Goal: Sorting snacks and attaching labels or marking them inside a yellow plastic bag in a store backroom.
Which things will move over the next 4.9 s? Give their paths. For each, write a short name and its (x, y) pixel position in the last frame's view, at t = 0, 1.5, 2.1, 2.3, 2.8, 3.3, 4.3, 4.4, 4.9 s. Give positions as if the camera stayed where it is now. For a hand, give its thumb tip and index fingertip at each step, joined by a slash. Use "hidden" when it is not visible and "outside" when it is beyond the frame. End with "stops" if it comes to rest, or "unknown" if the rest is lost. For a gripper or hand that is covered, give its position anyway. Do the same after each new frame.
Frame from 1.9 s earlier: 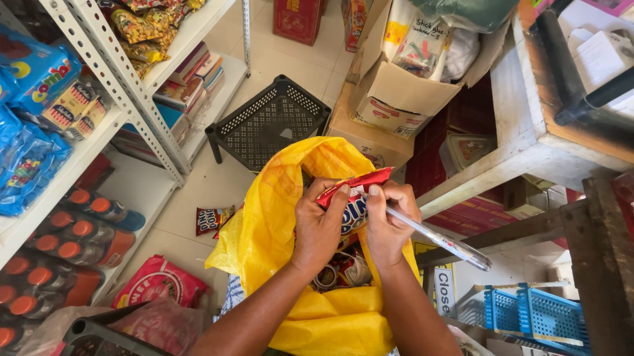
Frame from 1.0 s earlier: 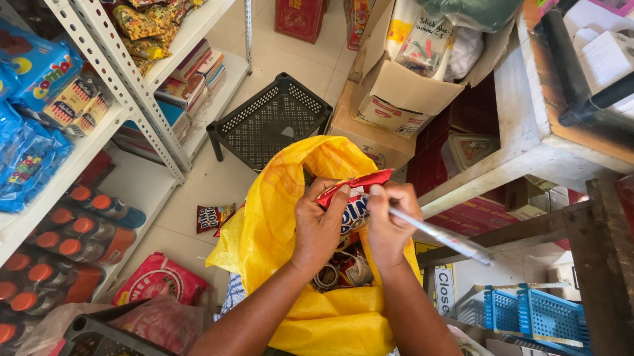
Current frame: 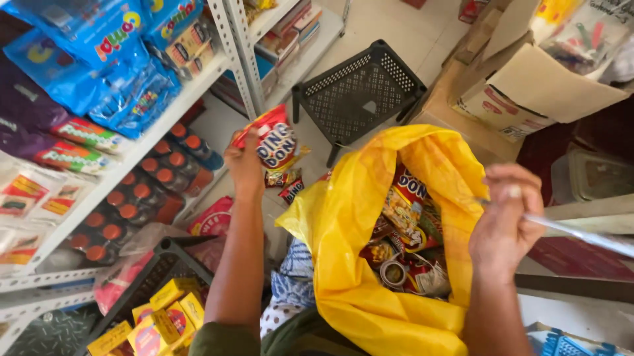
clear ballpoint pen: (565, 228) (412, 125) (477, 147) (492, 153) (486, 162) (474, 212) (470, 227) (472, 226) (476, 207)
red Ding Dong snack packet: (274, 144) (444, 149) (509, 176) (513, 181) (471, 189) (265, 140) (276, 186) (274, 200) (274, 200)
large yellow plastic bag: (391, 242) (391, 242) (391, 242) (391, 242) (391, 242) (391, 242) (398, 232) (401, 232) (406, 227)
left hand: (248, 132)/(249, 136) (399, 109)/(401, 101) (461, 123)/(463, 118) (464, 125)/(466, 120) (456, 139)/(459, 132) (235, 93)/(233, 98) (263, 195)/(255, 195) (260, 192)/(245, 191) (252, 133)/(244, 119)
right hand: (518, 187)/(506, 199) (411, 115)/(424, 104) (482, 131)/(492, 117) (486, 137)/(497, 127) (475, 150)/(479, 141) (479, 208)/(483, 195) (477, 221)/(481, 209) (480, 222)/(483, 209) (478, 211)/(475, 193)

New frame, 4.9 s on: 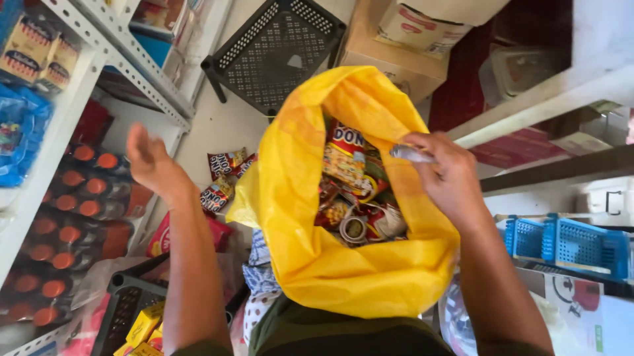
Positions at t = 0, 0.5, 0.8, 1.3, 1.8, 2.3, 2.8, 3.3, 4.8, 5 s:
clear ballpoint pen: (413, 155) (416, 157) (361, 193) (354, 193) (381, 126) (404, 156) (409, 142) (421, 138) (404, 138) (405, 139)
roll of white price labels: (354, 229) (357, 236) (358, 232) (361, 227) (360, 218) (359, 172) (374, 179) (370, 172) (370, 172) (375, 175)
large yellow plastic bag: (352, 198) (355, 204) (358, 200) (354, 215) stops
left hand: (159, 143)/(142, 130) (358, 225)/(359, 228) (349, 238)/(352, 242) (340, 245)/(343, 243) (358, 233)/(360, 228) (369, 188)/(374, 181) (372, 188)/(379, 192) (352, 177)/(367, 172) (377, 203)/(373, 170) (377, 199)/(379, 176)
right hand: (416, 158)/(408, 141) (398, 176)/(390, 168) (376, 210)/(381, 198) (381, 204)/(382, 200) (400, 153)/(403, 150) (394, 176)/(396, 169) (385, 167)/(383, 165) stops

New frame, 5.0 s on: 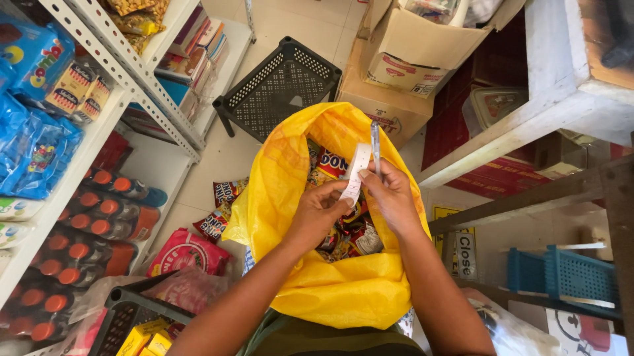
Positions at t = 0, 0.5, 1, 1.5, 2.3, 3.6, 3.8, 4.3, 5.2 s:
clear ballpoint pen: (375, 150) (365, 162) (356, 165) (373, 170) (366, 179) (369, 198) (376, 188) (422, 169) (414, 165)
roll of white price labels: (354, 183) (335, 175) (335, 172) (344, 176) (343, 192) (343, 179) (338, 170) (359, 241) (340, 251)
left hand: (352, 202)/(354, 182) (337, 177)/(344, 168) (334, 168)/(343, 163) (334, 168)/(339, 167) (340, 172)/(343, 178) (351, 173)/(356, 185) (342, 165)/(347, 177) (350, 246)/(343, 242) (342, 163)/(338, 148)
right hand: (363, 174)/(360, 173) (355, 184)/(358, 180) (348, 192)/(350, 173) (349, 194)/(354, 185) (352, 195)/(356, 186) (361, 189)/(363, 182) (372, 185)/(372, 181) (394, 174)/(397, 169) (389, 177)/(392, 173)

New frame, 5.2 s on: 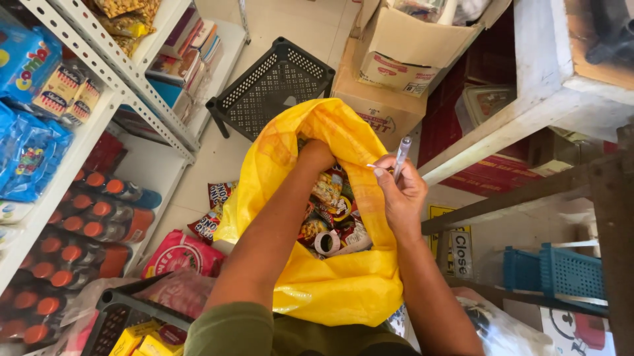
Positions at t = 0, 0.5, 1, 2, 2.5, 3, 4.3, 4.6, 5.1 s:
clear ballpoint pen: (401, 159) (408, 142) (418, 115) (384, 116) (380, 95) (343, 104) (331, 129) stops
red Ding Dong snack packet: (328, 186) (327, 197) (319, 203) (320, 187) (319, 181) (313, 189) (297, 180) (303, 179) (307, 174)
small white price sticker: (371, 166) (377, 165) (386, 140) (358, 144) (367, 106) hidden hidden hidden hidden
left hand: (334, 160)/(331, 146) (336, 169)/(327, 156) (317, 162)/(313, 137) (325, 131)/(322, 125) (316, 137)/(306, 134) (328, 149)/(322, 131) (321, 153)/(325, 150) (326, 156)/(326, 151) (327, 158)/(326, 151)
right hand: (377, 171)/(380, 167) (382, 168)/(382, 163) (390, 141)/(392, 142) (364, 143)/(366, 143) (375, 111)/(376, 106) (352, 121)/(355, 111) (334, 154)/(331, 153) stops

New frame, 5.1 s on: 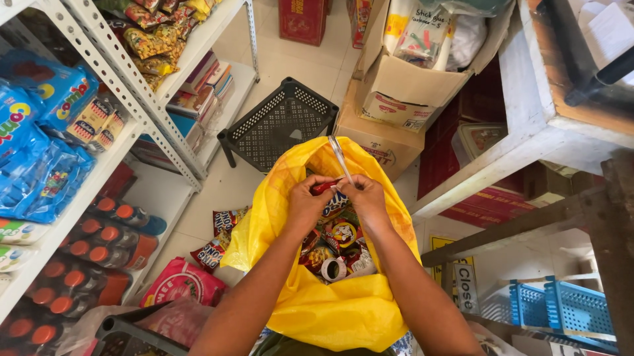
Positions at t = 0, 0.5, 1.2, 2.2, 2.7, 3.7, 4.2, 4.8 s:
clear ballpoint pen: (342, 162) (342, 163) (337, 174) (358, 156) (348, 169) (482, 180) (424, 222) (425, 221)
red Ding Dong snack packet: (334, 200) (333, 201) (335, 200) (344, 195) (344, 201) (349, 196) (347, 201) (348, 202)
left hand: (335, 189)/(334, 182) (337, 186)/(335, 183) (335, 187)/(335, 183) (343, 176)/(343, 174) (343, 178)/(347, 175) (337, 176)/(343, 181) (335, 176)/(345, 182) (336, 181)/(345, 185)
right hand: (341, 185)/(339, 186) (341, 184)/(347, 184) (342, 185)/(341, 180) (358, 173)/(355, 165) (360, 179)/(356, 172) (448, 163)/(423, 171) (364, 182)/(377, 191) (369, 183)/(379, 193)

